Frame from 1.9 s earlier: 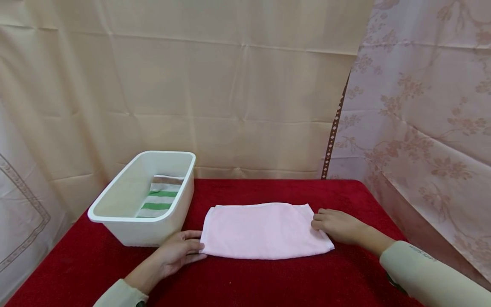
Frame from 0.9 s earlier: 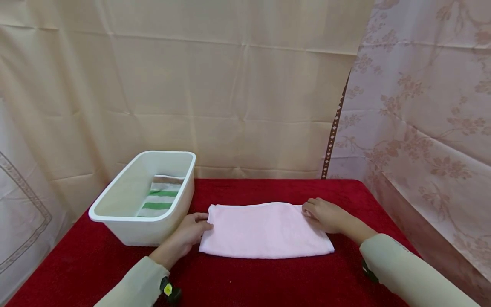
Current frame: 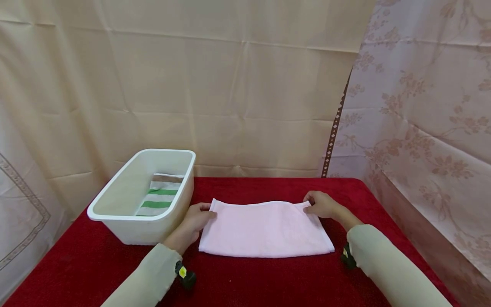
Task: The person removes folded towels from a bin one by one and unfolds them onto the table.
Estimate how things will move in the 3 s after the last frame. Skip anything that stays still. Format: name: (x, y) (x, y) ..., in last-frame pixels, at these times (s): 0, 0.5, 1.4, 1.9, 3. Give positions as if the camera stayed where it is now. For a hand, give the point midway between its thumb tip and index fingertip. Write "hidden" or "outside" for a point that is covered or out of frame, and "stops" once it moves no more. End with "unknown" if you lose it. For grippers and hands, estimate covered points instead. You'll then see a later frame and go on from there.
left hand: (215, 211) (217, 208) (217, 202) stops

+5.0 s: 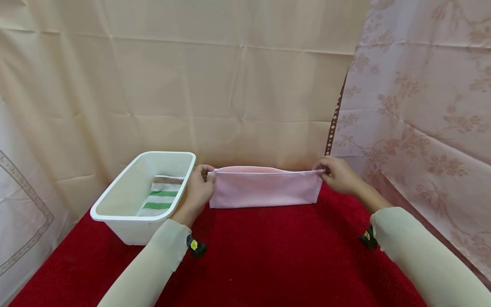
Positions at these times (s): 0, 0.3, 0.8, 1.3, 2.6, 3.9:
pink towel: (265, 188) (267, 196) (268, 212) (267, 217) (266, 230) (265, 232)
left hand: (215, 173) (217, 181) (217, 203) (216, 228) (210, 254) (212, 226)
right hand: (317, 173) (321, 184) (324, 209) (327, 234) (326, 262) (324, 235)

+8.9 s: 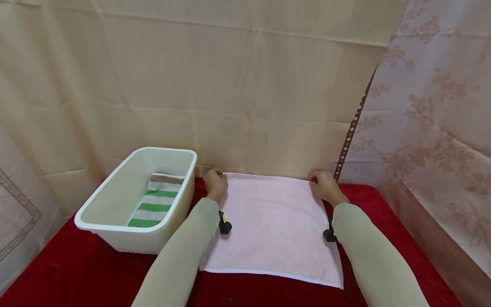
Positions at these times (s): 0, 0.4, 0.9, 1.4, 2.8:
left hand: (224, 174) (223, 175) (221, 175) (225, 172) (243, 159)
right hand: (311, 181) (312, 183) (312, 183) (314, 181) (285, 180)

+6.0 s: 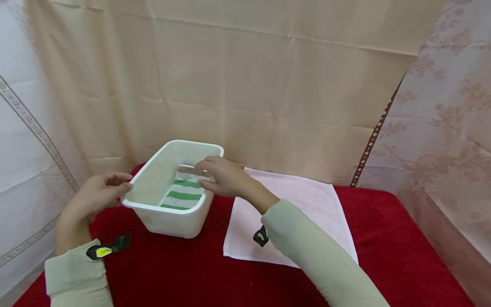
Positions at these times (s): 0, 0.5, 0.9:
right hand: (198, 177) (180, 180) (175, 182)

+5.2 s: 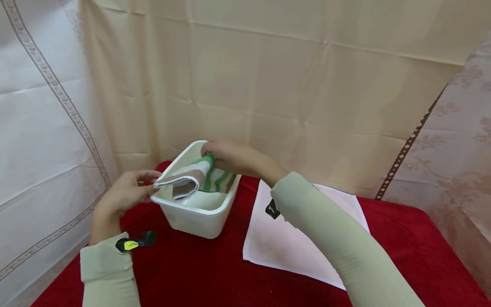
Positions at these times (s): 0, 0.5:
green, white and brown striped towel: (203, 174) (212, 151)
right hand: (208, 162) (222, 136)

